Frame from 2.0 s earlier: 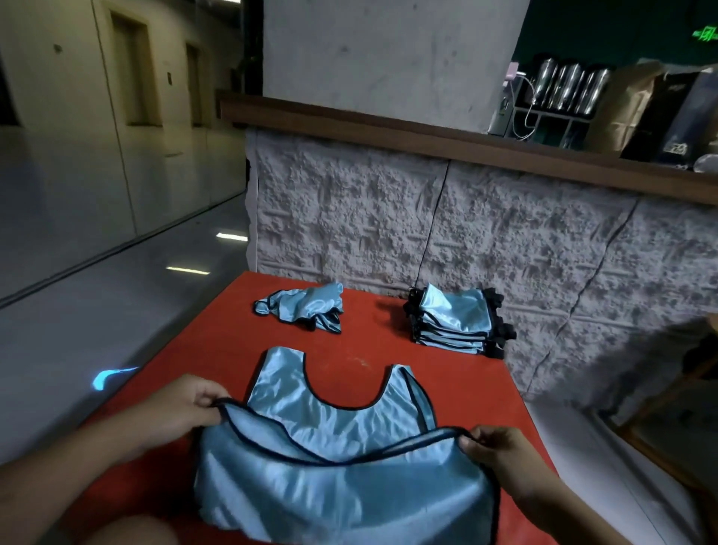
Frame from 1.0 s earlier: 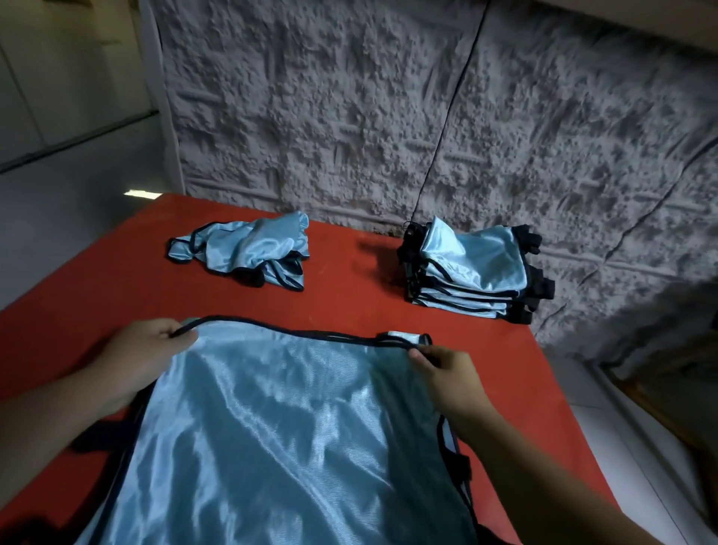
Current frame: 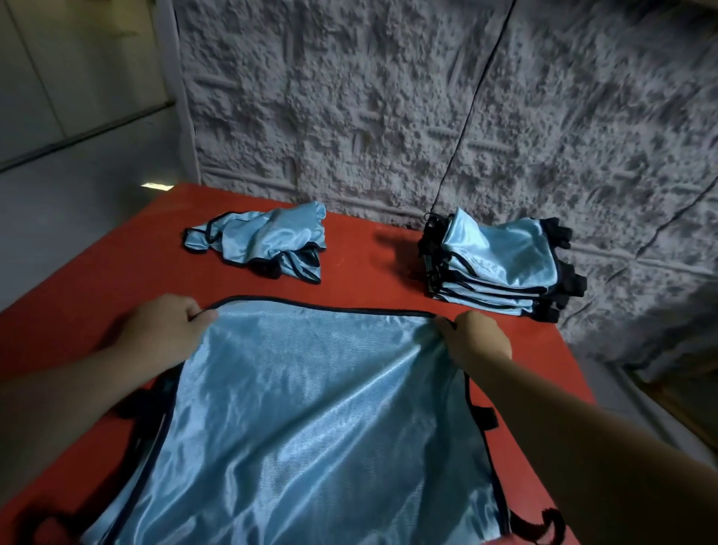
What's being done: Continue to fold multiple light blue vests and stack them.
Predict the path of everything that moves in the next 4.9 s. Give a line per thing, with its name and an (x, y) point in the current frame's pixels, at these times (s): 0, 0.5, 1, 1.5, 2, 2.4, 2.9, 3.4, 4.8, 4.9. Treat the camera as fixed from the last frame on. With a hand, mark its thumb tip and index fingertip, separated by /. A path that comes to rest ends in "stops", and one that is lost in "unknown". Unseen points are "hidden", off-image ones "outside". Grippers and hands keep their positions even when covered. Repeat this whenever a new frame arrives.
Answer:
light blue vest with black trim: (316, 425) (322, 432) (316, 434) (321, 426) (321, 421) (326, 421) (316, 423) (316, 430) (285, 448) (282, 460)
left hand: (214, 314)/(196, 335) (280, 419)/(271, 369) (275, 407)/(262, 377) (285, 401)/(254, 346) (287, 402)/(257, 349) (294, 399)/(259, 336) (277, 389)/(245, 352) (257, 390)/(235, 339) (150, 432)/(128, 425) (140, 445)/(109, 454)
right hand: (438, 316)/(460, 343) (374, 438)/(393, 380) (388, 390)/(396, 349) (430, 338)/(444, 322) (421, 321)/(433, 335) (441, 321)/(452, 336) (382, 344)/(395, 311) (433, 393)/(453, 353) outside outside

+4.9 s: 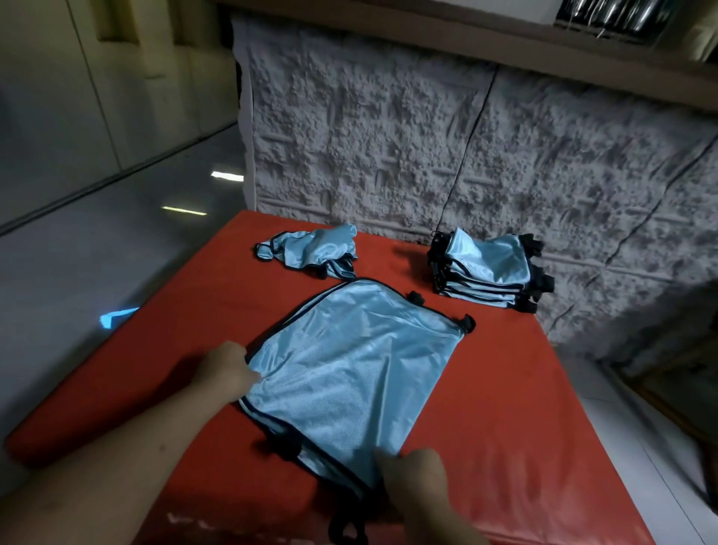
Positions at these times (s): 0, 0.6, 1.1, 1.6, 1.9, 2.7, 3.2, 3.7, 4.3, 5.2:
light blue vest with black trim: (348, 380) (357, 396) (386, 407) (402, 433) (405, 433) (387, 392) (382, 381) (388, 374) (388, 376) (351, 370)
left hand: (257, 374)/(243, 376) (247, 432)/(261, 418) (282, 484)/(298, 433) (315, 488)/(301, 489) (315, 489)/(309, 484) (337, 341)/(346, 331) (340, 324)/(346, 316) (381, 374)/(389, 366) (390, 357)/(386, 323) (302, 354)/(310, 344)
right hand: (363, 455)/(381, 480) (404, 491)/(429, 490) (467, 525)/(476, 508) (534, 535)/(525, 523) (532, 529)/(505, 511) (463, 369)/(461, 352) (450, 348)/(450, 338) (401, 368)/(389, 353) (402, 351)/(417, 328) (332, 462)/(322, 454)

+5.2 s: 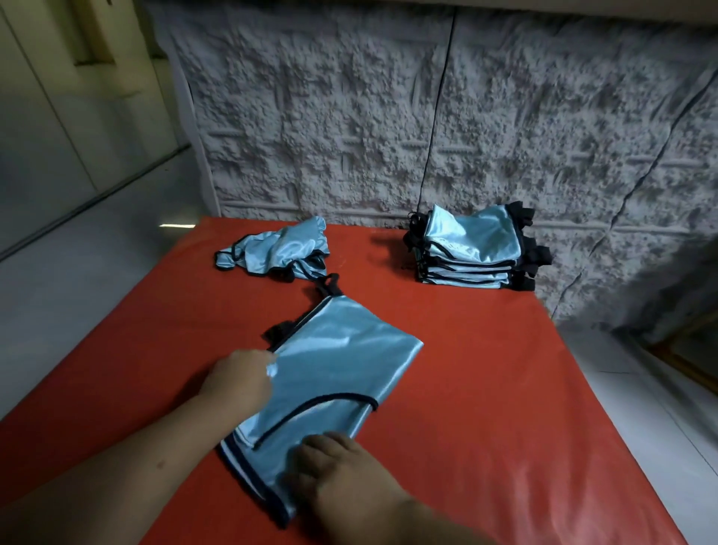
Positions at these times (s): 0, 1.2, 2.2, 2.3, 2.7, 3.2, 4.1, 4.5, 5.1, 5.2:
light blue vest with black trim: (320, 388) (306, 423) (300, 405) (302, 405) (301, 397) (301, 439) (302, 401) (289, 402) stops
left hand: (264, 375)/(276, 361) (260, 446)/(266, 420) (229, 479)/(257, 447) (219, 479)/(252, 447) (250, 466)/(253, 449) (263, 491)/(251, 488) (269, 366)/(260, 352) (268, 356)/(260, 348) (273, 391)/(264, 386) (273, 388)/(264, 385)
right hand: (296, 504)/(286, 494) outside/(328, 532) (364, 431)/(354, 433) (363, 428)/(354, 435) (361, 410)/(352, 412) (393, 476)/(376, 474) (359, 348)/(363, 330) (277, 391)/(289, 381) (278, 370)/(292, 385) (280, 351)/(291, 392)

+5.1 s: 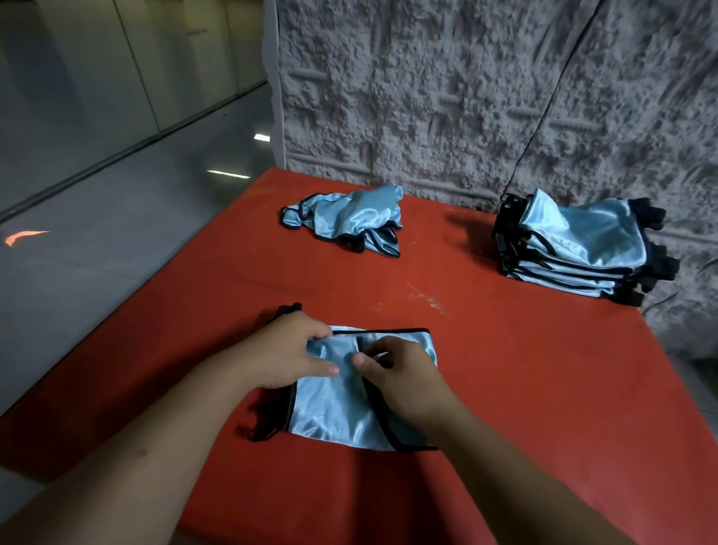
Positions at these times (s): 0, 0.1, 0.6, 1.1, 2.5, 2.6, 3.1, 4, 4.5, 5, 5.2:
light blue vest with black trim: (355, 390) (356, 389) (355, 391) (361, 380) (364, 380) (363, 373) (366, 379) (386, 375) (491, 399) (594, 242) (597, 208)
left hand: (341, 371)/(331, 364) (343, 370)/(332, 364) (355, 372)/(338, 365) (357, 354)/(349, 348) (351, 355)/(364, 316) (349, 358)/(363, 314) (333, 369)/(283, 370) (359, 350)/(346, 305) (459, 389)/(461, 377) (555, 245)/(563, 218) (566, 206)/(565, 188)
right hand: (351, 351)/(363, 369) (361, 332)/(366, 379) (369, 325)/(325, 362) (386, 300)/(326, 343) (368, 369)/(379, 353) (352, 399)/(351, 378) (421, 385)/(445, 409) (428, 411)/(441, 392) (565, 430)/(568, 394) (660, 253)/(661, 239) (656, 222)/(654, 205)

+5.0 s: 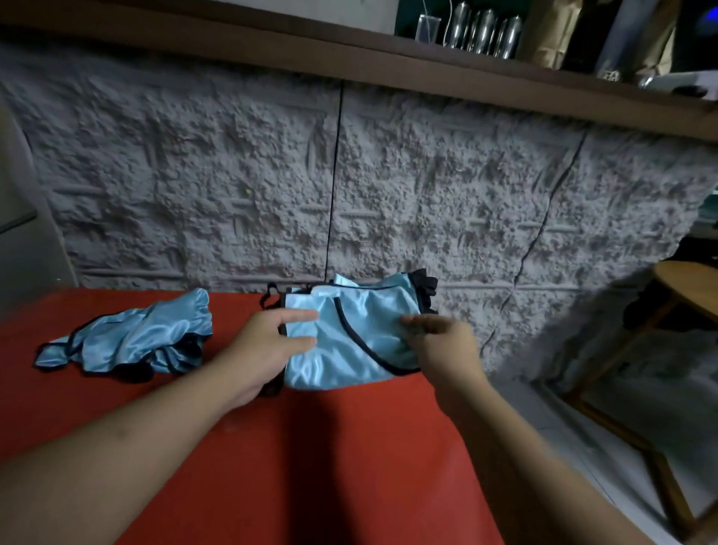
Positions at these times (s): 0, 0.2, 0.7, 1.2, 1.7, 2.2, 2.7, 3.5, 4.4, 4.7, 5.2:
light blue vest with black trim: (348, 335) (366, 293) (366, 304) stops
light blue vest with black trim: (135, 339) (135, 339) (135, 339) (135, 339) (148, 344) (161, 409) (184, 524) (228, 499) (228, 465) (199, 492) (165, 493)
left hand: (317, 344)/(320, 316) (341, 295)/(338, 278) (341, 291)/(335, 290) (258, 323)/(265, 320) (166, 383)/(170, 371) unknown
right hand: (404, 334)/(399, 322) (413, 298)/(409, 283) (418, 312)/(414, 310) (347, 312)/(350, 299) (208, 398)/(211, 397) unknown

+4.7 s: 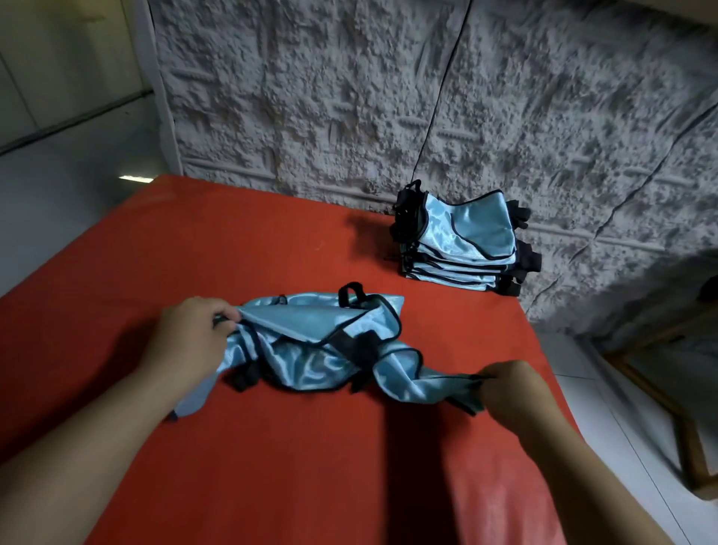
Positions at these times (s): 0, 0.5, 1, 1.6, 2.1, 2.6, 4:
light blue vest with black trim: (320, 348) (305, 340) (281, 342) (281, 336) (286, 346) (300, 348) (311, 361)
left hand: (230, 325)/(238, 320) (307, 341)/(304, 315) (390, 393)/(374, 381) (294, 250)/(307, 245) (128, 194)/(173, 193) (207, 222)/(216, 220) (213, 225)/(222, 227)
right hand: (484, 398)/(477, 402) (447, 346)/(448, 351) (374, 372)/(383, 376) (322, 388)/(349, 389) (438, 351)/(441, 356) (442, 319)/(446, 320) (558, 284)/(530, 261)

